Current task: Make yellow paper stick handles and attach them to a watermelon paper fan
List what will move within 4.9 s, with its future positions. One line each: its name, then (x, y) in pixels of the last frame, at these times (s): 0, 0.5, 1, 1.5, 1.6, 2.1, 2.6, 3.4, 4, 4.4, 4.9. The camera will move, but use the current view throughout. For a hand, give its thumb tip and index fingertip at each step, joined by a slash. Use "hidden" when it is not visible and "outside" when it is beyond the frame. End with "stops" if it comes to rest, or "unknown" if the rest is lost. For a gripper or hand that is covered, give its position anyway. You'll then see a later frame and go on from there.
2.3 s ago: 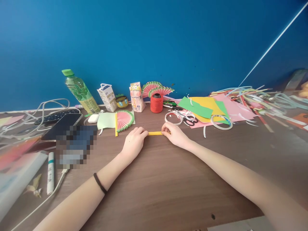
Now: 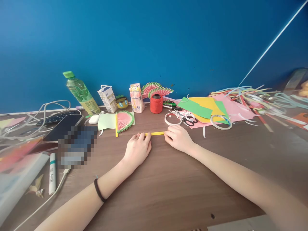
thin white tape roll: (173, 119) (173, 119) (164, 120) (154, 127) (153, 129) (154, 129) (154, 129) (147, 126) (148, 127) (142, 129) (142, 129)
left hand: (148, 141)/(150, 135) (148, 141)/(150, 134) (148, 140)/(151, 132) (148, 135)/(151, 133) (151, 136)/(151, 137) (153, 139)/(153, 140) (154, 139)/(153, 140) (149, 134)/(147, 137) stops
right hand: (166, 133)/(167, 138) (172, 125)/(169, 123) (170, 124)/(166, 125) (164, 132)/(157, 131) (165, 131)/(159, 125) (165, 127)/(163, 125) (164, 128)/(157, 121) (171, 124)/(168, 108) (165, 130)/(159, 124) (160, 139)/(149, 129) (161, 140)/(153, 126)

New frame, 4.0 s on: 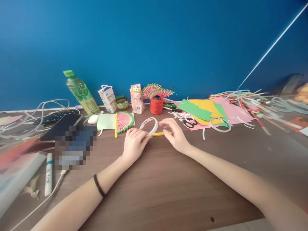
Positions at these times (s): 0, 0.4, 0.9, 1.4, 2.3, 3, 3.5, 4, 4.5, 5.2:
thin white tape roll: (148, 128) (143, 130) (143, 130) (147, 133) (155, 139) (156, 146) (154, 147) (156, 152) (157, 152) (156, 150)
left hand: (150, 135)/(148, 138) (150, 136)/(148, 138) (150, 136)/(148, 138) (155, 142)/(156, 141) (154, 138)/(150, 139) (156, 140)/(155, 141) (153, 142)/(151, 150) (155, 143)/(155, 148) (157, 141)/(155, 148) (153, 135)/(151, 142)
right hand: (166, 131)/(159, 125) (161, 141)/(150, 130) (161, 141)/(153, 127) (162, 139)/(157, 135) (161, 139)/(157, 139) (161, 137)/(158, 140) (162, 141)/(160, 146) (163, 144)/(162, 152) (162, 146)/(159, 150) (161, 146)/(159, 150)

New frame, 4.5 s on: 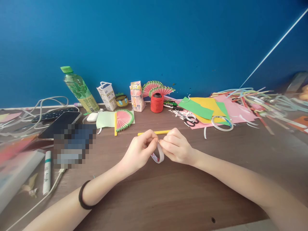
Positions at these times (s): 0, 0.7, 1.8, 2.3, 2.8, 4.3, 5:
thin white tape roll: (157, 151) (156, 149) (155, 139) (155, 139) (154, 138) (152, 135) (151, 133)
left hand: (157, 139)/(155, 147) (152, 133)/(151, 141) (156, 140)/(151, 122) (156, 138)/(152, 126) (152, 135)/(152, 128) (156, 139)/(150, 124) (153, 138)/(152, 124)
right hand: (162, 145)/(159, 149) (161, 145)/(159, 149) (159, 144)/(159, 138) (160, 147)/(157, 146) stops

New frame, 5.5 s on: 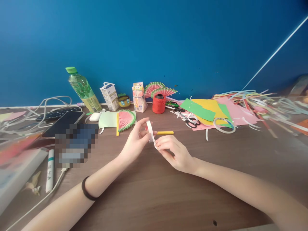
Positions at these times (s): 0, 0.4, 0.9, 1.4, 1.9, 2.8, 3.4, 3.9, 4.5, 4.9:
folded yellow paper strip: (158, 133) (158, 133) (158, 133) (158, 133) (158, 133) (158, 133) (158, 133) (167, 130) (169, 136) (173, 144)
thin white tape roll: (150, 132) (149, 130) (146, 128) (147, 128) (144, 128) (148, 134) (143, 129) (144, 125) stops
short strip of white tape: hidden hidden hidden hidden hidden (165, 131) (168, 129) (182, 127) (170, 130) (171, 133)
left hand: (153, 134)/(150, 120) (153, 133)/(148, 117) (149, 128)/(143, 113) (150, 131)/(146, 111) (145, 128)/(148, 117) (149, 134)/(158, 123) (146, 137)/(154, 128) (154, 137)/(155, 132) (156, 142)/(158, 142) (167, 154)/(168, 154)
right hand: (161, 150)/(158, 152) (161, 152)/(158, 155) (161, 156)/(158, 158) (161, 158)/(158, 160) (162, 158)/(159, 160) (176, 125)/(178, 128) (179, 113)/(181, 116) (183, 110)/(184, 114) (171, 119)/(176, 117) (169, 127)/(172, 122)

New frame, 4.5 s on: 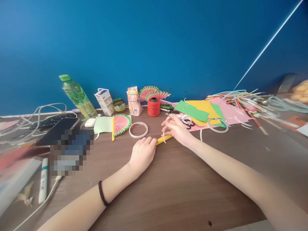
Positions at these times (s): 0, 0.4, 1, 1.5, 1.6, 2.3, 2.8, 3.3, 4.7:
folded yellow paper strip: (161, 140) (165, 147) (164, 140) (164, 139) (164, 139) (161, 138) stops
short strip of white tape: (164, 133) (165, 135) (161, 138) (163, 136) (162, 137) (160, 139) stops
left hand: (152, 146)/(154, 146) (161, 157)/(163, 157) (168, 165)/(170, 152) (168, 165)/(171, 152) (169, 168)/(171, 153) (167, 165)/(170, 151) stops
right hand: (165, 122)/(169, 120) (163, 130)/(166, 125) (159, 133)/(164, 126) (163, 138)/(165, 124) (163, 142)/(164, 127) (162, 148)/(162, 130) (162, 148)/(162, 131) stops

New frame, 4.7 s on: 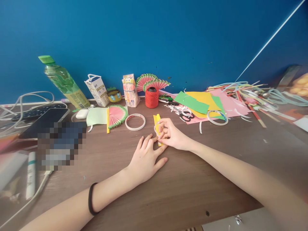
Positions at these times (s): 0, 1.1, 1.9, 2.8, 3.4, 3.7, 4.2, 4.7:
left hand: (165, 158)/(167, 144) (165, 158)/(167, 145) (165, 158)/(169, 146) (165, 158)/(169, 147) (165, 158)/(169, 147) (165, 159)/(170, 146) (163, 156)/(163, 141) (159, 150)/(163, 145)
right hand: (159, 142)/(158, 125) (160, 143)/(156, 125) (160, 143)/(155, 125) (161, 144)/(154, 126) (161, 143)/(153, 127) (160, 138)/(157, 124) (160, 134)/(159, 122) (162, 128)/(162, 123)

